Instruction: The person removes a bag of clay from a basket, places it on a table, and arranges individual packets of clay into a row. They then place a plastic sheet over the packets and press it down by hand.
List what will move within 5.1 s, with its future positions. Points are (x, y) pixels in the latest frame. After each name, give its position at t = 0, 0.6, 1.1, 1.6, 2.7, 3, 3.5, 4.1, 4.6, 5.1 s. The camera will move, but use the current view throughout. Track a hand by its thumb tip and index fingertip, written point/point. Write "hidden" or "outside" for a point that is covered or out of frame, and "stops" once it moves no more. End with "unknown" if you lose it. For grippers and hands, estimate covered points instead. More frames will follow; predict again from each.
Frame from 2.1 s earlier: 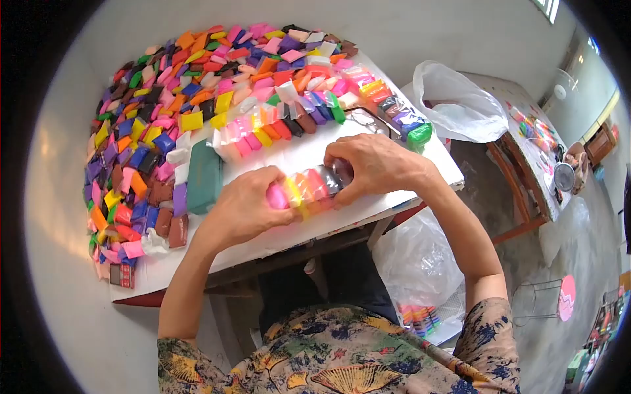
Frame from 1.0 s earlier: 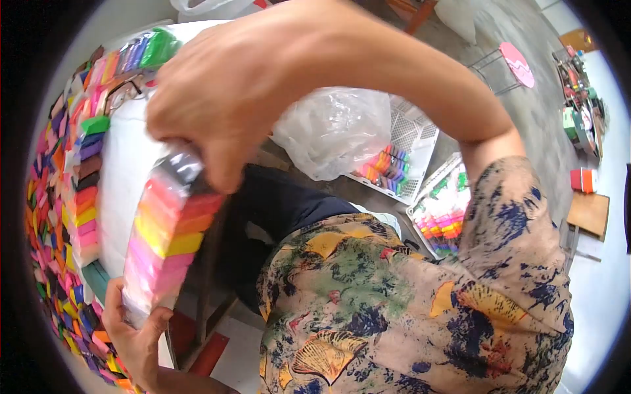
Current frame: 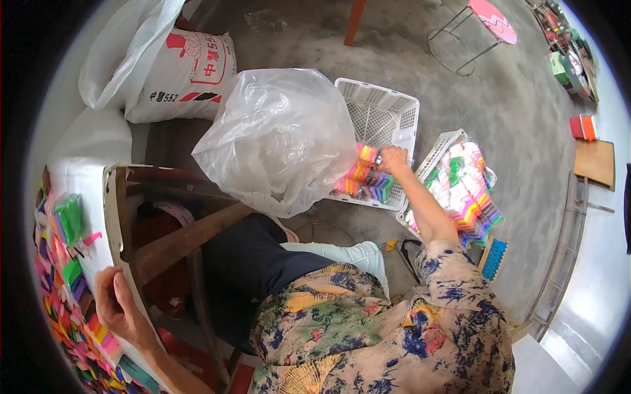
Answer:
white clay packet: hidden hidden hidden hidden (122, 385) (122, 385) (121, 365) outside (152, 392) (153, 388)
left hand: (114, 276)/(117, 275) (115, 280)/(117, 275) (116, 278)/(117, 270) (122, 289)/(114, 285) outside (113, 370)/(109, 365) (117, 352)/(109, 350) (145, 389)/(127, 388) (167, 385)/(149, 383) (170, 384)/(160, 385)
right hand: (379, 168)/(386, 152) (368, 166)/(371, 147) (389, 197)/(391, 191) (320, 217)/(323, 207) (137, 385)/(135, 388) (130, 364)/(129, 369) (133, 359)/(132, 365) (102, 365)/(98, 365) (168, 382)/(145, 383) (164, 381)/(144, 377)

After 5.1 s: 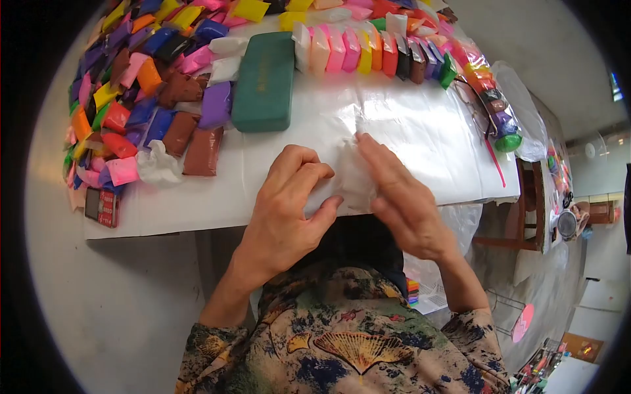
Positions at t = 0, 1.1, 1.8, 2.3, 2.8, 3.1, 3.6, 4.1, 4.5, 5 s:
white clay packet: (353, 175) (360, 167) (294, 80) stops
light pink clay packet: (132, 69) (132, 69) (132, 69) (132, 69) (132, 69) (132, 69) (132, 69) (162, 40) (150, 55) (150, 55)
left hand: (329, 200)/(327, 177) (330, 203)/(329, 193) (299, 170)/(297, 157) (252, 178)/(252, 160) (145, 17)/(151, 11) (127, 79)/(139, 52) (128, 67)/(131, 55) (159, 39)/(166, 22) unknown
right hand: (369, 207)/(360, 155) (362, 207)/(384, 187) (303, 106)/(309, 74) (308, 104)/(315, 74) (351, 142)/(358, 129) (346, 143)/(350, 131) (348, 146)/(352, 138) (347, 147)/(353, 139) (347, 148)/(350, 137) (348, 144)/(350, 132)

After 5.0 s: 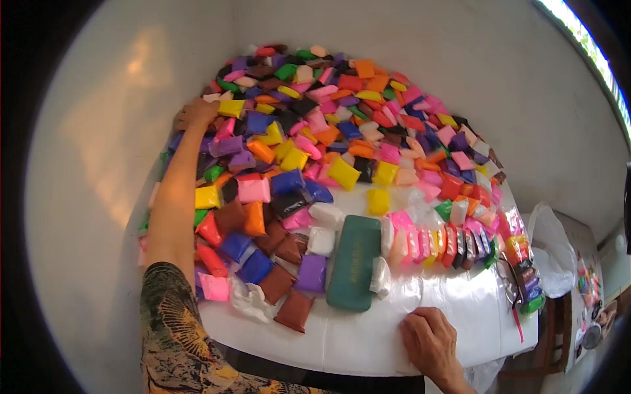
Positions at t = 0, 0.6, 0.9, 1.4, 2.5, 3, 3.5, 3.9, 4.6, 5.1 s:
peach clay packet: (201, 111) (207, 106) (207, 106) (371, 158) (442, 343) (431, 339) (430, 347) (421, 344) (429, 344) (431, 340)
left hand: (215, 102)/(199, 102) (212, 110)/(200, 108) (204, 106)/(195, 105) (362, 173)/(367, 162) (404, 341)/(399, 338) (405, 345)/(405, 339) (409, 332)/(414, 322) (407, 340)/(417, 328) (414, 362)/(414, 358) (409, 358)/(414, 356)
right hand: (405, 327)/(409, 322) (406, 329)/(411, 323) (406, 331)/(413, 325) (406, 329)/(412, 324) (448, 338)/(457, 320) (425, 356)/(438, 326) (436, 363)/(450, 336) (410, 359)/(435, 330) (439, 357)/(447, 354) (436, 356)/(442, 358)

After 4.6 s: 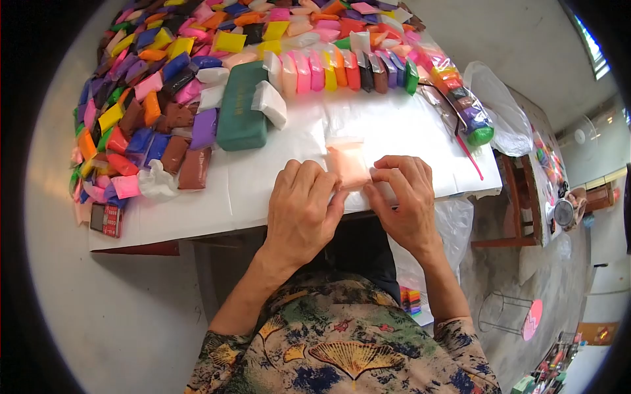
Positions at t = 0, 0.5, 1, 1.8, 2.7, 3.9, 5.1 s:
peach clay packet: (348, 164) (349, 160) (347, 157) (289, 101) stops
light pink clay packet: (148, 86) (148, 86) (148, 86) (148, 86) (148, 86) (340, 172) (357, 170)
left hand: (339, 196)/(333, 186) (331, 190)/(334, 184) (324, 195)/(322, 175) (280, 155)/(279, 147) (140, 57)/(144, 48) (313, 169)/(318, 145) (340, 199)/(338, 197)
right hand: (372, 187)/(378, 177) (368, 185)/(374, 184) (358, 161)/(354, 153) (292, 119)/(301, 100) (342, 145)/(345, 128) (338, 184)/(344, 147) (374, 199)/(381, 195)

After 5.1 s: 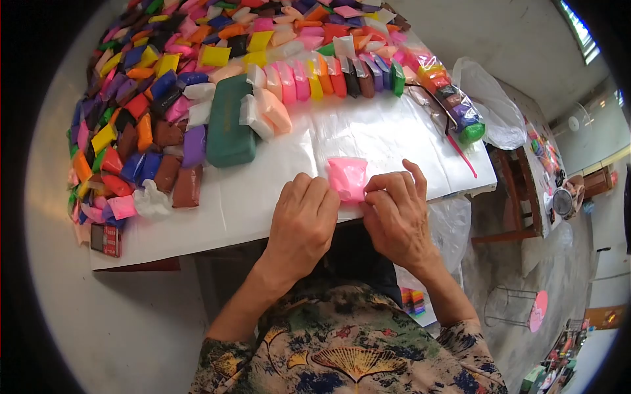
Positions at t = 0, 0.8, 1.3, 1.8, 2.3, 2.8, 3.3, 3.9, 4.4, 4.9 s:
light pink clay packet: (347, 178) (320, 147) (302, 112) (285, 111) stops
hot pink clay packet: hidden hidden hidden (257, 21) (257, 21) (257, 21) (288, 60) (354, 157) (336, 169) (333, 178)
left hand: (331, 209)/(328, 207) (307, 185)/(309, 159) (287, 181)/(291, 156) (297, 184)/(302, 170) (288, 206)/(296, 196) (201, 30)/(204, 28) (276, 26)/(263, 20) (356, 177)/(342, 136) (329, 205)/(316, 162) (319, 193)/(316, 170)
right hand: (365, 206)/(371, 202) (332, 157)/(336, 139) (303, 132)/(307, 101) (291, 131)/(296, 103) (294, 133)/(301, 103) (342, 154)/(345, 134) (341, 154)/(343, 137) (403, 124)/(401, 108) (336, 210)/(334, 163) (331, 206)/(334, 157)

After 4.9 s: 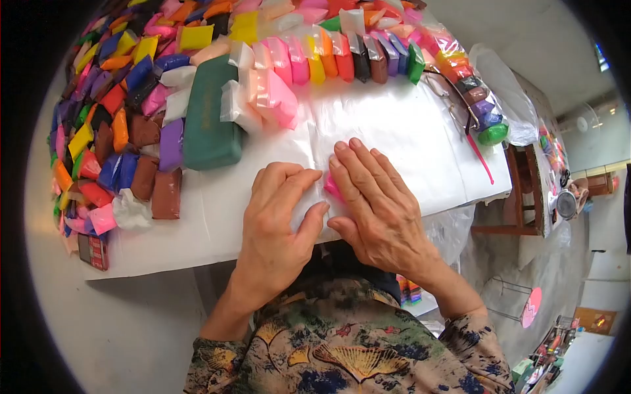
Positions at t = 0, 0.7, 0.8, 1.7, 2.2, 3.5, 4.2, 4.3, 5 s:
hot pink clay packet: (335, 183) (346, 177) (346, 176) (352, 176) (347, 177) (343, 159) (294, 97) (294, 97) (297, 91)
left hand: (319, 206)/(315, 177) (320, 204)/(318, 179) (321, 204)/(320, 179) (321, 199)/(322, 189) (318, 204)/(321, 201) (305, 198)/(301, 186) (313, 202)/(309, 195) (313, 201)/(308, 194) (191, 35)/(199, 16)
right hand: (333, 220)/(338, 161) (353, 221)/(351, 165) (355, 217)/(352, 164) (363, 208)/(375, 201) (370, 212)/(375, 202) (336, 171)/(364, 147) (312, 117)/(312, 89) (312, 116)/(312, 89) (342, 135)/(348, 118)

